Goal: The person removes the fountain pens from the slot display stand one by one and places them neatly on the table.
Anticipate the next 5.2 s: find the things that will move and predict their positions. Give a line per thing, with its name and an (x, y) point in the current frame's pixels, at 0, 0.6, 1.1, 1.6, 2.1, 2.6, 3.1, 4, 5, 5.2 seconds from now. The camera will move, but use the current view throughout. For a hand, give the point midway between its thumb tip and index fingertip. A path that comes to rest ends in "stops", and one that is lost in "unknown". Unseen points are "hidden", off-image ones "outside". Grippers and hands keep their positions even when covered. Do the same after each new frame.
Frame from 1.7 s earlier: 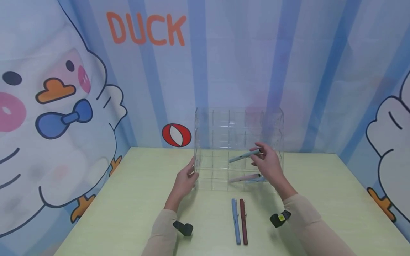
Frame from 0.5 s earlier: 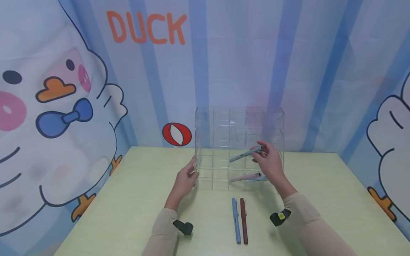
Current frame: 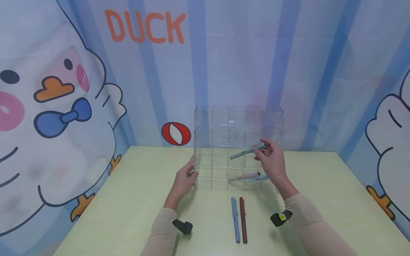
gray-green fountain pen: (249, 151) (256, 148) (261, 147) (266, 151) (270, 160) (273, 165) (270, 175) (263, 191) (260, 203) (259, 204)
right hand: (253, 142) (261, 141) (266, 139) (272, 141) (275, 145) (277, 147) (270, 156) (259, 167) (254, 179) (253, 180)

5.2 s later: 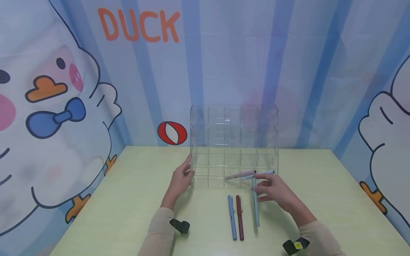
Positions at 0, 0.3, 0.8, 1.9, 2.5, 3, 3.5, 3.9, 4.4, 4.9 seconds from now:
gray-green fountain pen: (256, 202) (254, 205) (252, 210) (249, 219) stops
right hand: (249, 178) (248, 181) (246, 186) (242, 196) stops

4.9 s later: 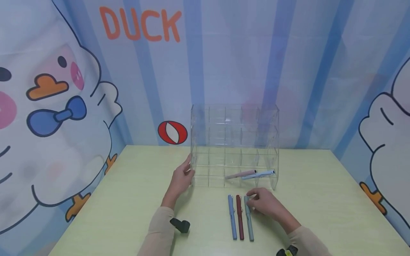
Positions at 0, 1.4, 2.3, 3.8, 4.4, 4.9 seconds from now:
right hand: (243, 194) (250, 181) (263, 163) (258, 165) stops

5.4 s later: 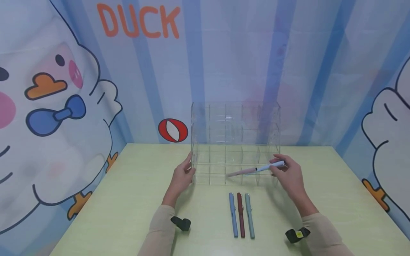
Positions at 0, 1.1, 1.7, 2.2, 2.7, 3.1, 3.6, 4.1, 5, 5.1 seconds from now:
pale blue fountain pen: (267, 167) (279, 158) (284, 155) (288, 155) (286, 163) (280, 173) (279, 187) (272, 195) (262, 204) (262, 205)
right hand: (266, 158) (284, 147) (287, 144) (290, 143) (286, 146) (277, 152) (271, 164) (263, 171) (254, 182) (253, 182)

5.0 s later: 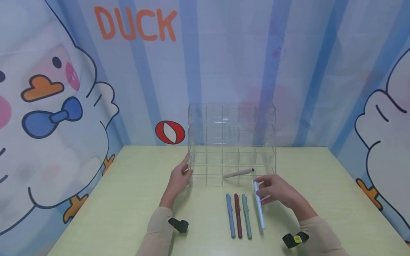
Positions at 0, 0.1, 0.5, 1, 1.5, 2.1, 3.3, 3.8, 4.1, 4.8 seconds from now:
pale blue fountain pen: (259, 204) (258, 205) (257, 207) (256, 210) (255, 211) (254, 214) stops
right hand: (251, 182) (250, 183) (250, 184) (249, 187) (248, 189) (247, 192) stops

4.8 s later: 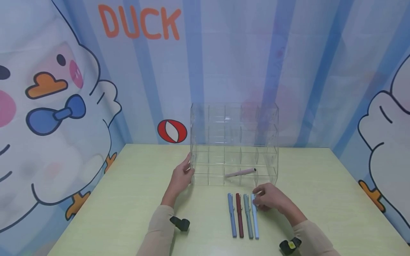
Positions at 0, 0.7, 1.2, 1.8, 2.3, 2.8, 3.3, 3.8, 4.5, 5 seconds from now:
pale pink fountain pen: (241, 173) (241, 173) (241, 173) (241, 173) (241, 173) (241, 173) (241, 173) (241, 172) (246, 168) (250, 166)
right hand: (249, 192) (251, 187) (258, 176) (255, 164) (249, 163) (244, 164) (243, 165) (243, 165) (249, 162) (253, 159)

